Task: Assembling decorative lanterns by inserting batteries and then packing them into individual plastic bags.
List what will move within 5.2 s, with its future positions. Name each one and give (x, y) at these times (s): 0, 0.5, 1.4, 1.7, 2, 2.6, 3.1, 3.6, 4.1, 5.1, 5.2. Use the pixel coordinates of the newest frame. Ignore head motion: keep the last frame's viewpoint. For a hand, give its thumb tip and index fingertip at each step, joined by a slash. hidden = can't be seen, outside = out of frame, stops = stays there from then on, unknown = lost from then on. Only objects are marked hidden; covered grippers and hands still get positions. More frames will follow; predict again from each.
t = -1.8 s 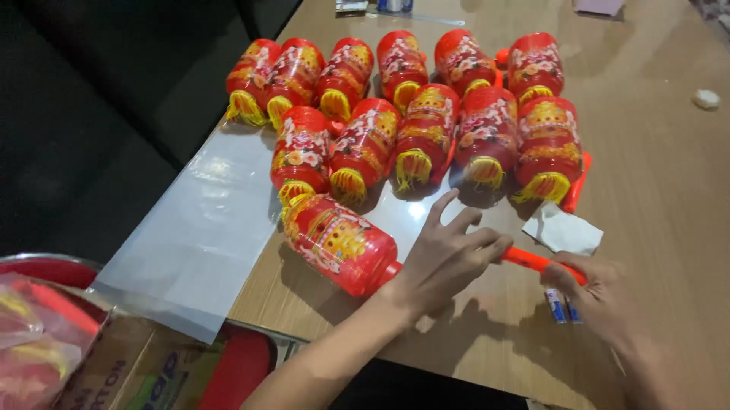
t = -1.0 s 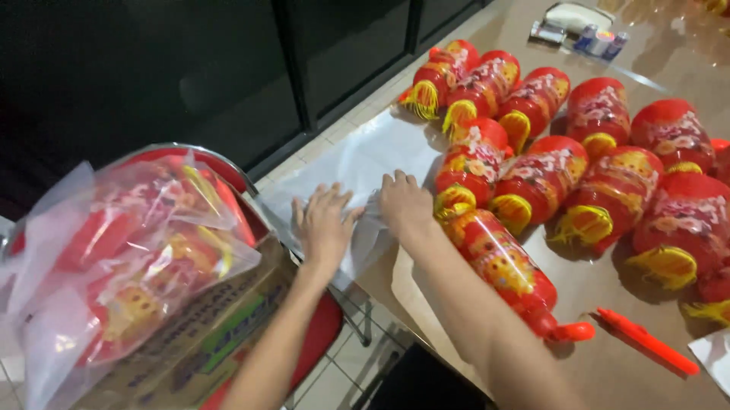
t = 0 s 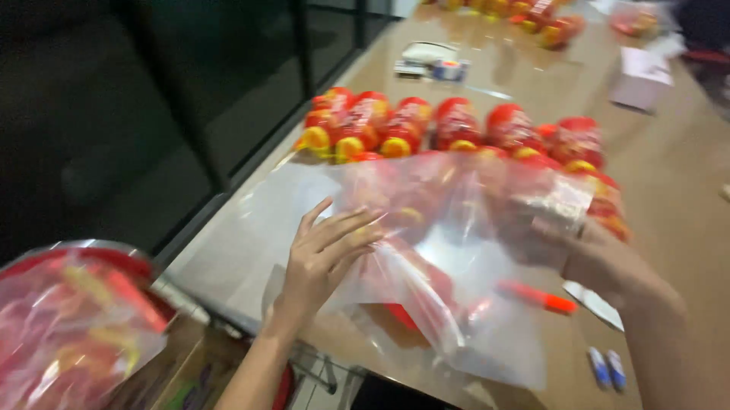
red lantern with yellow tassel and handle: (408, 282) (408, 282) (408, 282) (426, 285) (489, 220) (469, 271) (502, 270) (514, 277) (498, 297) (446, 298) (442, 297)
clear plastic bag: (456, 256) (521, 300) (541, 258) (397, 258) (346, 259) (340, 288) (384, 279) (436, 297) (452, 354) (510, 314) (511, 310)
left hand: (371, 245)/(377, 235) (595, 343)/(615, 291) (474, 234)/(457, 206) (393, 251)/(387, 235) (352, 255)/(342, 242) (358, 246)/(353, 243) (442, 312)/(447, 296) (459, 319)/(452, 302) (455, 314)/(442, 239) (506, 339)/(480, 231) (503, 337)/(477, 226)
right hand: (523, 226)/(503, 206) (640, 321)/(635, 274) (520, 310)/(518, 298) (453, 327)/(468, 271) (526, 278)/(553, 231) (553, 300)/(535, 247) (595, 293)/(570, 242) (615, 328)/(602, 260) (603, 335)/(582, 270) (579, 301)/(563, 262) (549, 337)/(531, 289)

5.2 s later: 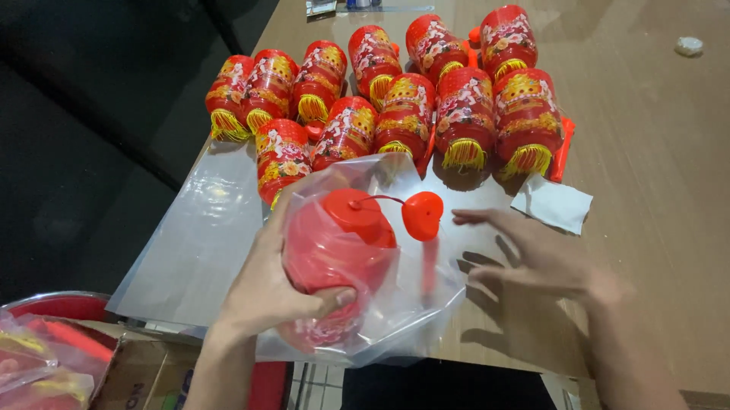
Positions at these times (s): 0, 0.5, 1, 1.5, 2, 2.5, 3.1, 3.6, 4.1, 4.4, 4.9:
red lantern with yellow tassel and handle: (336, 260) hidden hidden hidden hidden (384, 263) (438, 255) (475, 226) (457, 210) (453, 204) (451, 199)
clear plastic bag: (365, 264) (375, 272) (390, 317) (388, 294) (393, 289) (405, 246) (457, 199) (482, 157) (472, 153) stops
left hand: (355, 296)/(334, 177) (361, 324)/(333, 191) (377, 338)/(374, 209) (356, 316)/(361, 198) (389, 323)/(370, 198) (374, 279)/(358, 159) (417, 159)/(411, 96) (408, 193)/(388, 130) (389, 194)/(356, 135) (411, 181)/(412, 163) (399, 149)/(397, 141)
right hand: (469, 264)/(452, 218) (473, 244)/(457, 228) (458, 263)/(437, 246) (522, 233)/(499, 223) (501, 227)/(515, 174) (522, 171)/(505, 94) (612, 63)/(615, 26) (641, 44)/(600, 44) (536, 141)/(525, 125) (545, 122)/(533, 119) (550, 126)/(537, 118)

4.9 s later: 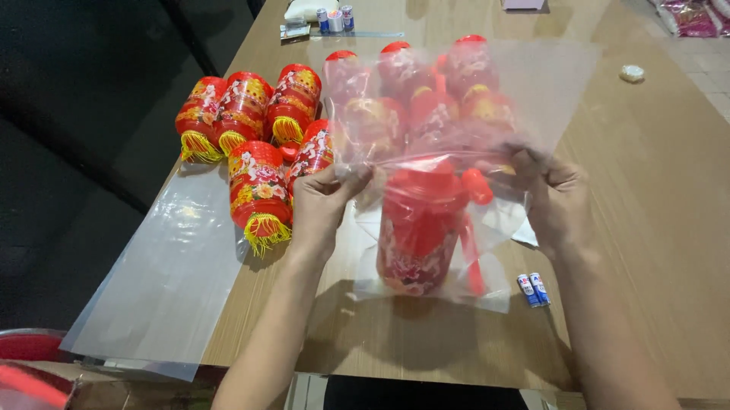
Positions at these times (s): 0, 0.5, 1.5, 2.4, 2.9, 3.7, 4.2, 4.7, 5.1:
red lantern with yellow tassel and handle: (419, 228) (431, 240) (431, 248) (228, 323) outside outside outside outside outside
clear plastic bag: (445, 177) (456, 227) (442, 245) (92, 387) outside outside outside outside outside
left hand: (371, 173)/(369, 165) (367, 192)/(370, 179) (400, 263)/(352, 189) outside outside unknown
right hand: (511, 151)/(499, 144) (520, 192)/(508, 180) (484, 254)/(502, 201) (186, 319)/(167, 275) outside outside outside outside (155, 341)/(117, 320)

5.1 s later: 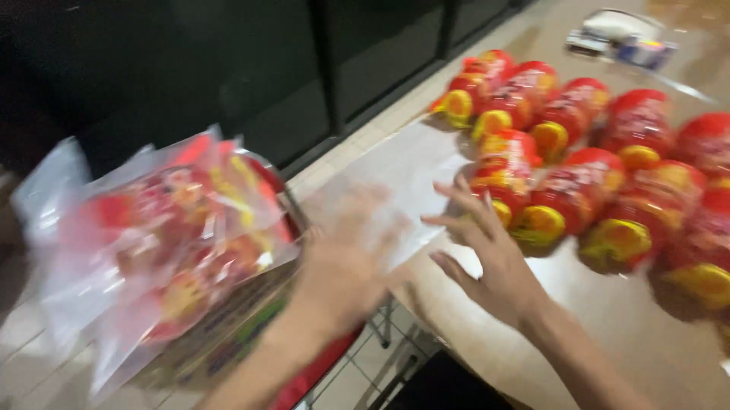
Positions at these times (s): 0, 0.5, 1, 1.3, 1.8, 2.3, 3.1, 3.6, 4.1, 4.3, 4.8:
red lantern with yellow tassel and handle: (502, 173) (502, 173) (502, 173) (497, 173) (504, 176) (611, 277) (595, 324) (598, 324) (593, 309) (601, 313) (605, 324)
white tissue: hidden outside outside outside outside outside outside outside (656, 338) (686, 330) (718, 334)
left hand: (407, 272)/(402, 221) (551, 394)/(588, 328) (526, 265)/(539, 239) (544, 181)/(514, 137) (512, 213)/(491, 144) (597, 262)/(637, 213) (643, 299)/(651, 268) (664, 291)/(658, 291) (636, 273)/(646, 286) (651, 285)/(658, 272) (663, 300)/(676, 292)
right hand: (434, 257)/(425, 224) outside/(604, 373) outside/(579, 371) (569, 302)/(567, 272) (570, 246)/(575, 231) (666, 301)/(678, 258) (697, 367)/(714, 331) outside (607, 397)/(696, 333) (616, 390)/(680, 325) (633, 383)/(700, 322)

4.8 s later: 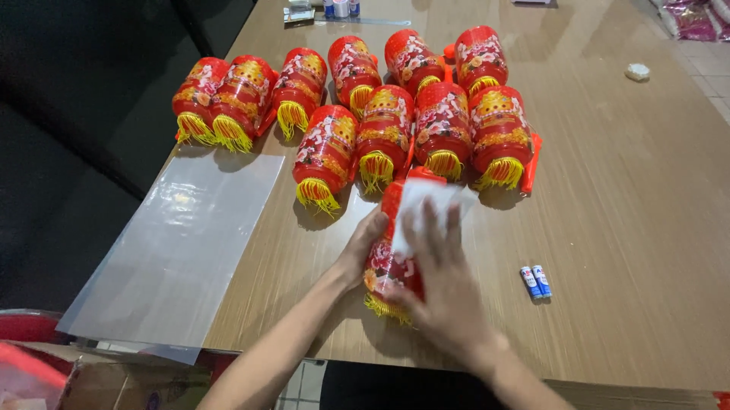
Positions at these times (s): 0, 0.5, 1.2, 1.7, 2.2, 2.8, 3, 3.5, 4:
red lantern with yellow tassel and handle: (405, 241) (379, 218) (415, 216) (413, 240) (397, 222) (406, 251) (398, 234) (397, 218) (393, 231)
white tissue: (429, 214) (436, 200) (447, 179) (429, 204) (384, 251) (418, 184) (432, 199) (406, 252) (434, 212)
left hand: (379, 216)/(410, 194) (336, 195)/(394, 191) (379, 208)/(387, 183) (386, 212)/(398, 195) (335, 191)/(405, 193) (369, 207)/(385, 185) (356, 201)/(379, 186) (342, 199)/(379, 186) (340, 193)/(394, 186)
right hand: (387, 297)/(404, 218) (393, 298)/(402, 247) (402, 243)/(430, 178) (381, 277)/(397, 204) (351, 341)/(354, 268) (385, 247)/(394, 182) (405, 256)/(434, 192) (365, 334)/(379, 263) (397, 269)/(433, 203)

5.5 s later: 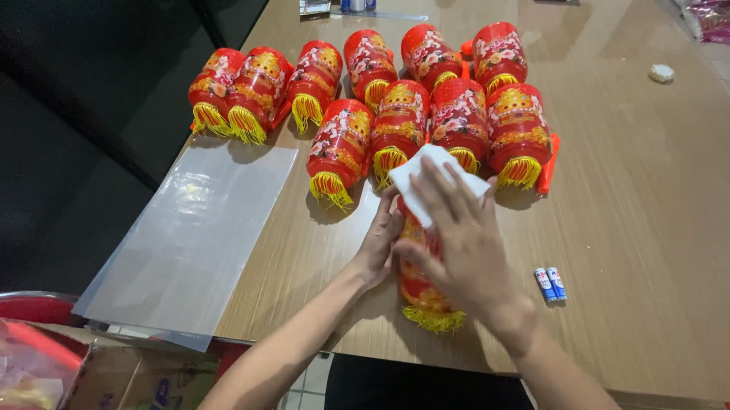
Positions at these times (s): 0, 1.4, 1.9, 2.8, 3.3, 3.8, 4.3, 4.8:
red lantern with yellow tassel and handle: (428, 256) (393, 206) (407, 204) (412, 207) (422, 206) (426, 204) (436, 216) (430, 262)
white tissue: (436, 182) (417, 261) (446, 248) (468, 257) (459, 266) (449, 238) (418, 246) (424, 194)
left hand: (397, 210)/(408, 183) (339, 195)/(397, 190) (352, 193)/(390, 191) (353, 200)/(390, 189) (374, 208)/(380, 181) (378, 208)/(375, 180) (376, 201)/(380, 187) (386, 217)/(403, 183)
right hand: (395, 243)/(408, 175) (390, 346)/(408, 272) (392, 332)/(426, 263) (400, 334)/(463, 259) (377, 327)/(424, 269) (413, 301)/(415, 253) (453, 292)/(424, 280) (438, 288)/(407, 218)

